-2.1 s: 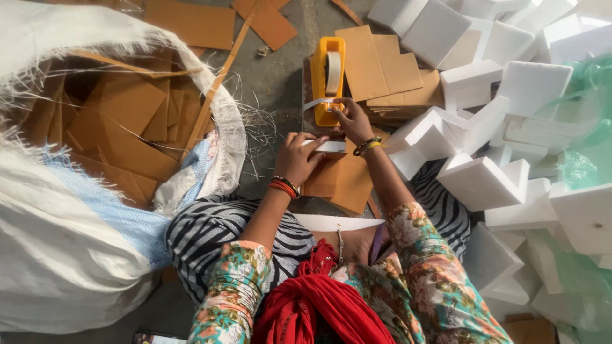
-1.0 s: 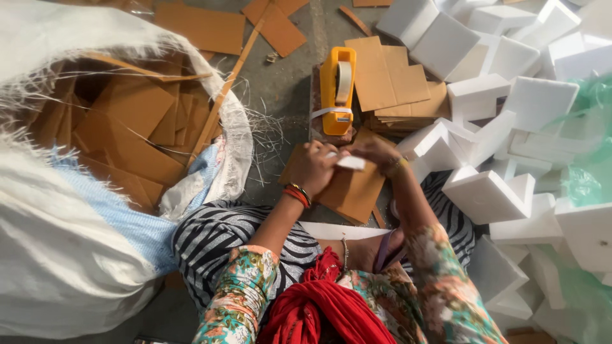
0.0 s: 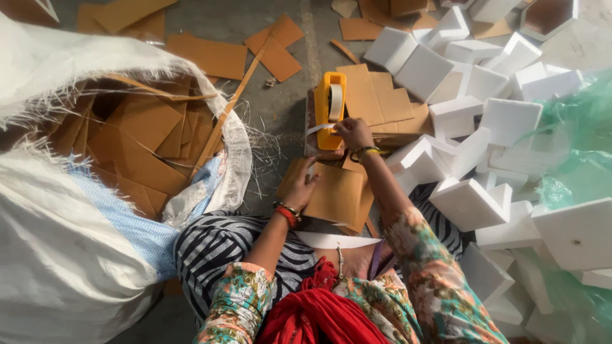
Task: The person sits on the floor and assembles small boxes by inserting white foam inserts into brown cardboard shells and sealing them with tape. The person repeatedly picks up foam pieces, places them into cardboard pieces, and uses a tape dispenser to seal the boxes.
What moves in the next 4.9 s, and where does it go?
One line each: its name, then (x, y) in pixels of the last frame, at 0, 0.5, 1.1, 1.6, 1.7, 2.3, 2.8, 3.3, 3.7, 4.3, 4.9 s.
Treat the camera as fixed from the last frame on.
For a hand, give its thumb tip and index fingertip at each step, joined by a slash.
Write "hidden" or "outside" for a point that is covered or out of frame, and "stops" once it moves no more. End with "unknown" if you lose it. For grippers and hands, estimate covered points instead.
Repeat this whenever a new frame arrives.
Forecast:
cardboard-covered foam corner: (333, 193) (346, 193) (353, 196) (399, 255) (436, 277) hidden hidden hidden hidden hidden hidden
white foam corner insert: (421, 162) (421, 162) (421, 162) (421, 162) (421, 162) (410, 164) (361, 191) (345, 195) (343, 193) (340, 193) (350, 192)
L-shaped brown cardboard shell: (359, 199) (359, 199) (359, 199) (359, 199) (359, 199) (359, 199) (359, 199) (359, 199) (359, 199) (329, 166) (316, 172)
left hand: (317, 176)/(312, 158) (336, 179)/(328, 170) (349, 206)/(345, 175) (359, 278)/(393, 235) (357, 247)/(380, 230) (312, 197)/(301, 180) (301, 195)/(292, 178) (305, 186)/(296, 171) (304, 174)/(296, 170) (313, 176)/(300, 178) (332, 194)/(330, 163)
right hand: (336, 121)/(339, 122) (346, 181)/(355, 166) (376, 144)/(358, 151) (401, 218)/(387, 215) (426, 200)/(416, 197) (415, 168)/(427, 157) (379, 187)/(388, 170) (357, 190)/(365, 175) (357, 189)/(364, 174) (353, 186)/(361, 171) (350, 116)/(346, 94)

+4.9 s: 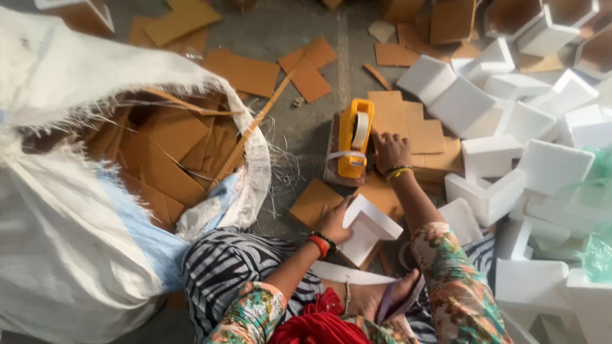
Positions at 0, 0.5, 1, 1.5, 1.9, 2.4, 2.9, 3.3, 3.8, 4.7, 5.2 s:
white foam corner insert: (368, 229) (365, 228) (344, 245) (346, 221) (353, 223) (361, 220) (355, 235) (340, 226) (341, 201) (338, 198) (368, 232)
L-shaped brown cardboard liner: (402, 129) (401, 181) (377, 235) (350, 239) (352, 252) (353, 236) (342, 251) (338, 245) (339, 226) (338, 225) (354, 246)
L-shaped brown cardboard shell: (339, 204) (339, 204) (339, 204) (339, 204) (339, 204) (339, 204) (387, 209) (356, 208) (349, 192) (362, 205) (369, 212)
white foam corner insert: (459, 222) (459, 222) (459, 222) (459, 222) (459, 222) (459, 222) (464, 217) (439, 215) stops
left hand: (348, 230)/(350, 196) (347, 229)/(348, 195) (337, 234)/(340, 204) (339, 221)/(341, 202) (350, 227)/(347, 203) (355, 229)/(344, 195) (332, 235)/(345, 204) (320, 232)/(328, 192) (339, 206)/(338, 190) (318, 208)/(336, 189) (349, 224)/(371, 221)
right hand: (375, 149)/(373, 127) (427, 236)/(425, 213) (372, 262)/(371, 241) (367, 266)/(348, 241) (364, 276)/(350, 254) (352, 281)/(341, 241) (428, 222)/(427, 220) (370, 224)/(362, 223) (362, 154)/(358, 157) (348, 173)/(345, 177) (387, 211)/(380, 203)

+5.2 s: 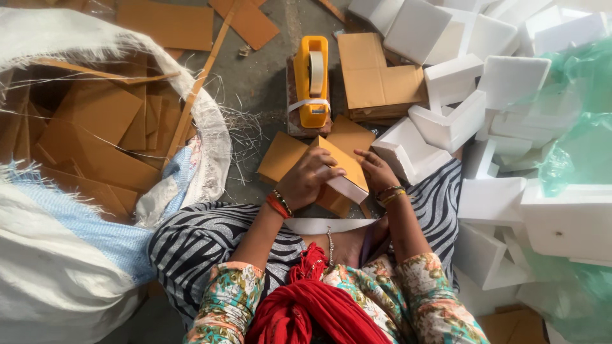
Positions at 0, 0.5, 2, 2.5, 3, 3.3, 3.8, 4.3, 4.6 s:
white foam corner insert: (342, 182) (304, 159) (330, 164) (309, 138) (312, 146) (314, 145) (313, 144) (340, 181) (367, 176)
L-shaped brown cardboard liner: (330, 198) (309, 185) (320, 186) (313, 162) (310, 174) (309, 175) (310, 172) (329, 200) (348, 192)
L-shaped brown cardboard shell: (339, 162) (330, 171) (330, 154) (300, 127) hidden hidden hidden (329, 163) (392, 191)
left hand: (321, 177)/(343, 171) (299, 156)/(294, 140) (317, 167)/(328, 155) (292, 147)/(283, 131) (311, 154)/(312, 137) (313, 149)/(312, 131) (303, 157)/(313, 136) (329, 179)/(343, 170) (335, 169)/(326, 142)
right hand: (360, 159)/(353, 151) (337, 172)/(336, 153) (333, 153)/(327, 146) (339, 159)/(344, 138) (323, 104)/(323, 105) (329, 165)/(323, 171) (322, 134)/(315, 124) (353, 163)/(348, 155) (403, 168)/(390, 155)

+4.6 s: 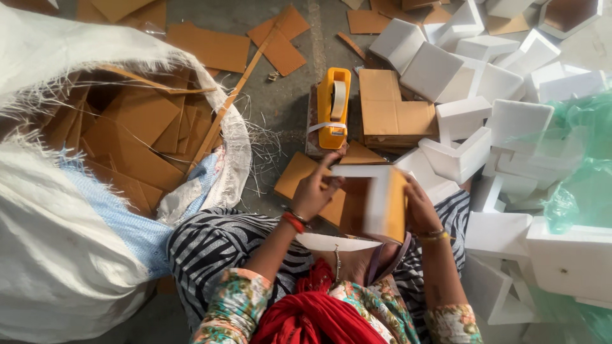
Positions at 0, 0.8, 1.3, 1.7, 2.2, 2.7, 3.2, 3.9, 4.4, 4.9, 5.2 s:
white foam corner insert: (371, 189) (329, 185) (325, 190) (340, 180) (395, 249) hidden hidden hidden hidden hidden hidden
L-shaped brown cardboard shell: (395, 203) (351, 191) (352, 195) (361, 205) (424, 274) hidden hidden hidden hidden hidden hidden
white foam corner insert: (457, 158) (457, 158) (457, 158) (457, 158) (457, 158) (457, 158) (460, 146) (341, 203) (343, 190) stops
L-shaped brown cardboard liner: (391, 109) (391, 109) (391, 109) (391, 109) (391, 109) (391, 109) (391, 109) (391, 109) (391, 109) (390, 86) (413, 75)
left hand: (342, 180)/(334, 156) (334, 170)/(332, 163) (343, 193)/(327, 168) (353, 207)/(350, 169) (386, 287)/(415, 242) (336, 194)/(334, 188) (298, 192)/(282, 165) (292, 169)/(284, 157) (340, 187)/(337, 155) (329, 187)/(335, 155) (330, 185)/(335, 154)
right hand: (405, 183)/(393, 172) (348, 184)/(357, 167) (341, 142)/(345, 146) (377, 144)/(363, 153) (426, 232)/(406, 226) (579, 73)/(564, 72) (466, 154)/(451, 150) (352, 189)/(358, 172) (343, 178)/(346, 156) (381, 105)/(385, 83) (416, 107)/(409, 97)

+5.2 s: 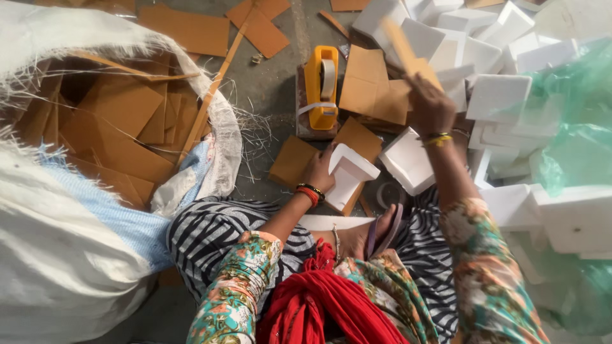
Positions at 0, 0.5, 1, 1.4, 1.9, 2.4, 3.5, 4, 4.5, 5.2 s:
white foam corner insert: (348, 176) (349, 172) (343, 170) (348, 168) (363, 155) (288, 162) (279, 161) (324, 160) (315, 139) (316, 148)
L-shaped brown cardboard liner: (409, 57) (416, 58) (525, 184) outside (569, 173) (508, 160) (329, 145) (394, 117) (334, 152) (320, 169)
left hand: (331, 173)/(333, 141) (332, 166)/(332, 138) (327, 163)/(332, 135) (329, 163)/(338, 134) (343, 163)/(312, 116) (257, 188)/(195, 132) (270, 159)/(262, 143) (297, 168)/(297, 135) (310, 158)/(309, 127) (312, 147)/(315, 130)
right hand: (415, 90)/(408, 79) (442, 94)/(424, 85) (582, 206)/(590, 189) (505, 192)/(512, 178) (570, 247)/(580, 240) (557, 197)/(560, 169) (363, 154)/(355, 154) (448, 100)/(434, 91) (374, 173)/(356, 172) (344, 200)/(325, 173)

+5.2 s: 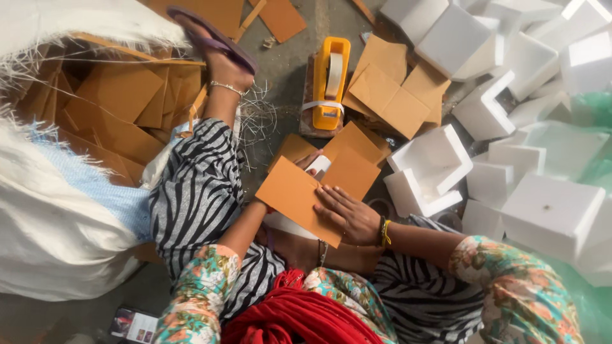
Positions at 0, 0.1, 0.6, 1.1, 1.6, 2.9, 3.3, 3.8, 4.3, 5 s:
white foam corner insert: (318, 168) (320, 168) (332, 165) (335, 168) (335, 165) (341, 164) (341, 163) (342, 166) (343, 164) (347, 165)
L-shaped brown cardboard liner: (318, 194) (317, 197) (325, 187) (330, 194) (328, 187) (331, 190) (331, 190) (334, 191) (335, 190) (339, 192)
right hand: (336, 232)/(318, 204) (336, 229)/(318, 204) (330, 208)/(319, 185) (328, 231)/(317, 205) (490, 273)/(494, 260) (475, 264)/(479, 262) (468, 282)/(472, 280) (498, 284)/(503, 281) (507, 243)/(514, 242) (262, 237)/(254, 244)

